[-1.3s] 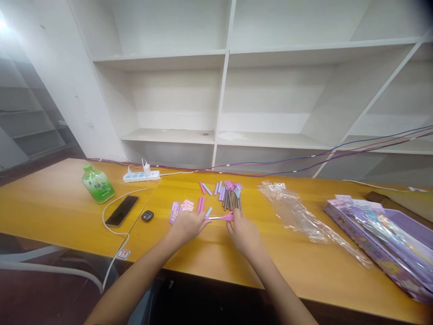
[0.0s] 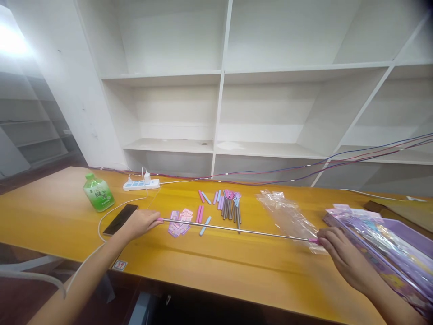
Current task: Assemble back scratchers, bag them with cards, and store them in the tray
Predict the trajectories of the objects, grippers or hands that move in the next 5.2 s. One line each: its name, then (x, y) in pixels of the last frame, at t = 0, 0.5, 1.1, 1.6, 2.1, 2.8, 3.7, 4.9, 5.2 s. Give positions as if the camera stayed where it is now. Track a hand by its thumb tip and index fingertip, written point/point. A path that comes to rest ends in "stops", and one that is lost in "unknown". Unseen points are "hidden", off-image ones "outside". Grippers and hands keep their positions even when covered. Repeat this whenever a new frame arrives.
pink telescopic back scratcher: (233, 229) (233, 225) (209, 212) (208, 215) (209, 215) (198, 198) (206, 209) (227, 227) (224, 230)
clear plastic bag: hidden hidden hidden hidden (316, 234) (230, 201) (200, 231) (191, 208) (183, 212)
left hand: (162, 220)/(155, 221) (163, 218)/(156, 220) (206, 216)/(203, 216) (202, 218)/(197, 224) (203, 218)/(195, 224) (199, 207)/(201, 214) (203, 223)/(204, 222) (183, 202)/(187, 195) (208, 226)/(209, 208)

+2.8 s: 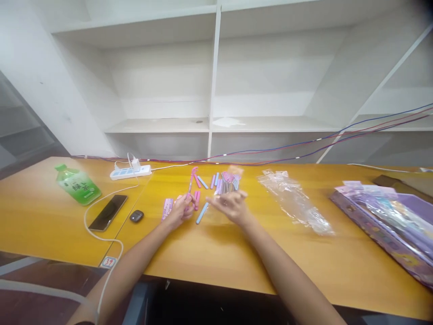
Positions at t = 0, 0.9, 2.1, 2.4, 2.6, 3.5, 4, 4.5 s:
pink telescopic back scratcher: (191, 186) (200, 197) (225, 217) (221, 220) (220, 219) (225, 210) (213, 205) (212, 205)
clear plastic bag: (227, 187) (194, 222) (183, 198) (174, 203) (180, 205) (179, 202) stops
left hand: (192, 196)/(194, 203) (198, 213)/(199, 211) (173, 191)/(178, 183) (202, 217)/(204, 196) (198, 216)/(198, 195) (198, 204)/(192, 193) stops
right hand: (219, 201)/(210, 198) (216, 201)/(212, 188) (210, 201)/(211, 201) (206, 204)/(208, 204) (206, 205)/(207, 202) (217, 196)/(214, 197) (210, 203)/(211, 200) (212, 202)/(210, 201)

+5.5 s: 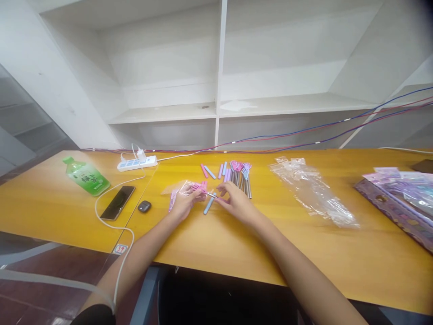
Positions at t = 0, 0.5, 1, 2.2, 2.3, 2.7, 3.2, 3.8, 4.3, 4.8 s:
pink telescopic back scratcher: (214, 196) (205, 187) (204, 188) (197, 188) (195, 189) (195, 191) (196, 192) (196, 196) (193, 191) (194, 190)
left hand: (201, 190)/(199, 188) (192, 184)/(190, 184) (197, 189)/(197, 185) (200, 188)/(205, 190) (203, 191)/(209, 193) (209, 202)/(211, 201) (206, 200)/(211, 203) (215, 212)/(221, 222) (209, 199)/(212, 213) (208, 204)/(216, 216)
right hand: (216, 198)/(216, 192) (224, 191)/(221, 190) (221, 191)/(219, 191) (218, 193)/(216, 192) (217, 194)/(215, 194) (215, 197)/(212, 195) (214, 200)/(210, 198) (209, 204)/(210, 204) (210, 208)/(212, 206) (210, 204)/(209, 204)

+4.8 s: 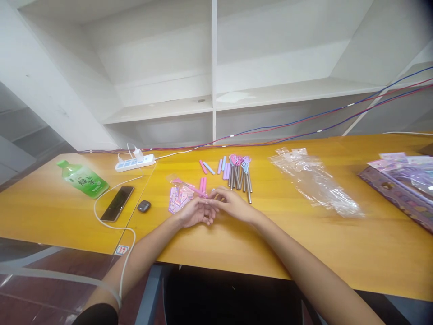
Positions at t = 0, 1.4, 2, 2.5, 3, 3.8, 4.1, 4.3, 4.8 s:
clear plastic bag: (190, 188) (189, 184) (194, 182) (182, 183) (185, 188) (182, 186) (183, 187) (183, 187) (187, 187)
left hand: (208, 201)/(216, 212) (210, 202)/(211, 201) (211, 213)/(217, 203) (207, 200)/(209, 187) (199, 187)/(207, 181) (202, 189)/(206, 184) (201, 190)/(200, 182) (200, 189)/(198, 182) (207, 196)/(206, 190)
right hand: (209, 201)/(209, 201) (210, 202)/(206, 204) (207, 205)/(207, 194) (209, 198)/(211, 193) (214, 192)/(212, 190) (210, 202)/(211, 195) (219, 202)/(213, 198) (214, 203)/(212, 204) (209, 202)/(209, 202)

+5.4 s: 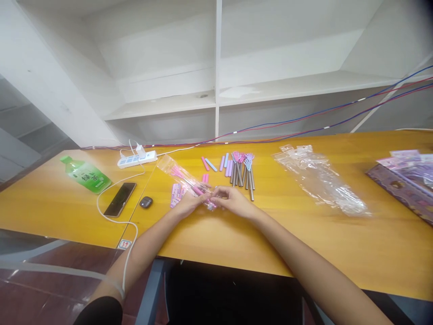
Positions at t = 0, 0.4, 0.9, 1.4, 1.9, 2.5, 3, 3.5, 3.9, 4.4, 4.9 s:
pink telescopic back scratcher: (192, 185) (196, 185) (199, 186) (209, 195) (222, 200) (220, 202) (219, 203) (215, 211) (211, 225) (215, 230) (211, 223)
clear plastic bag: (189, 182) (191, 180) (194, 182) (209, 189) (222, 194) (220, 196) (219, 197) (215, 206) (210, 222) (214, 226) (211, 222)
small pink and purple card: hidden hidden hidden hidden hidden hidden (191, 199) (200, 193) (202, 191) (209, 191) (222, 177)
left hand: (211, 196)/(210, 188) (216, 206)/(214, 202) (214, 210)/(213, 203) (212, 226)/(218, 215) (196, 189)/(198, 188) (192, 203)/(199, 187) (190, 205)/(194, 191) (201, 187)/(202, 187) (204, 185)/(204, 188) (208, 189)/(210, 188) (211, 196)/(206, 177)
right hand: (209, 199)/(212, 199) (211, 199)/(215, 200) (211, 203)/(218, 203) (215, 189)/(213, 189) (220, 181)/(224, 184) (218, 183)/(223, 187) (217, 185)/(222, 188) (211, 192)/(212, 191) (204, 204)/(208, 197) (209, 192)/(214, 194) (221, 181)/(225, 172)

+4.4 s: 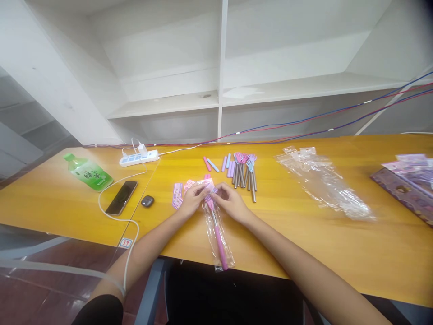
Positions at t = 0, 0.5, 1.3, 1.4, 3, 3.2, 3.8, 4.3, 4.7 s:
pink telescopic back scratcher: (216, 230) (213, 224) (212, 232) (212, 231) (211, 237) (211, 237) (212, 232) (211, 233) (208, 235)
clear plastic bag: (216, 227) (213, 222) (211, 229) (211, 229) (210, 233) (210, 233) (212, 229) (210, 230) (208, 227)
small pink and purple card: (211, 191) (225, 178) (207, 194) (207, 192) (216, 183) (218, 185) (215, 190) (219, 183) (229, 177)
left hand: (210, 189)/(213, 188) (213, 196)/(209, 177) (213, 201)/(213, 185) (213, 200)/(214, 187) (217, 207)/(212, 178) (217, 208)/(214, 183) (215, 203)/(204, 188) (215, 203)/(214, 186) (213, 204)/(213, 178)
right hand: (211, 192)/(216, 194) (224, 181)/(228, 173) (215, 197)/(208, 195) (215, 196)/(208, 194) (223, 186)/(222, 189) (225, 184)/(224, 185) (221, 194)/(221, 196) (224, 186)/(223, 188) (229, 180)/(225, 179)

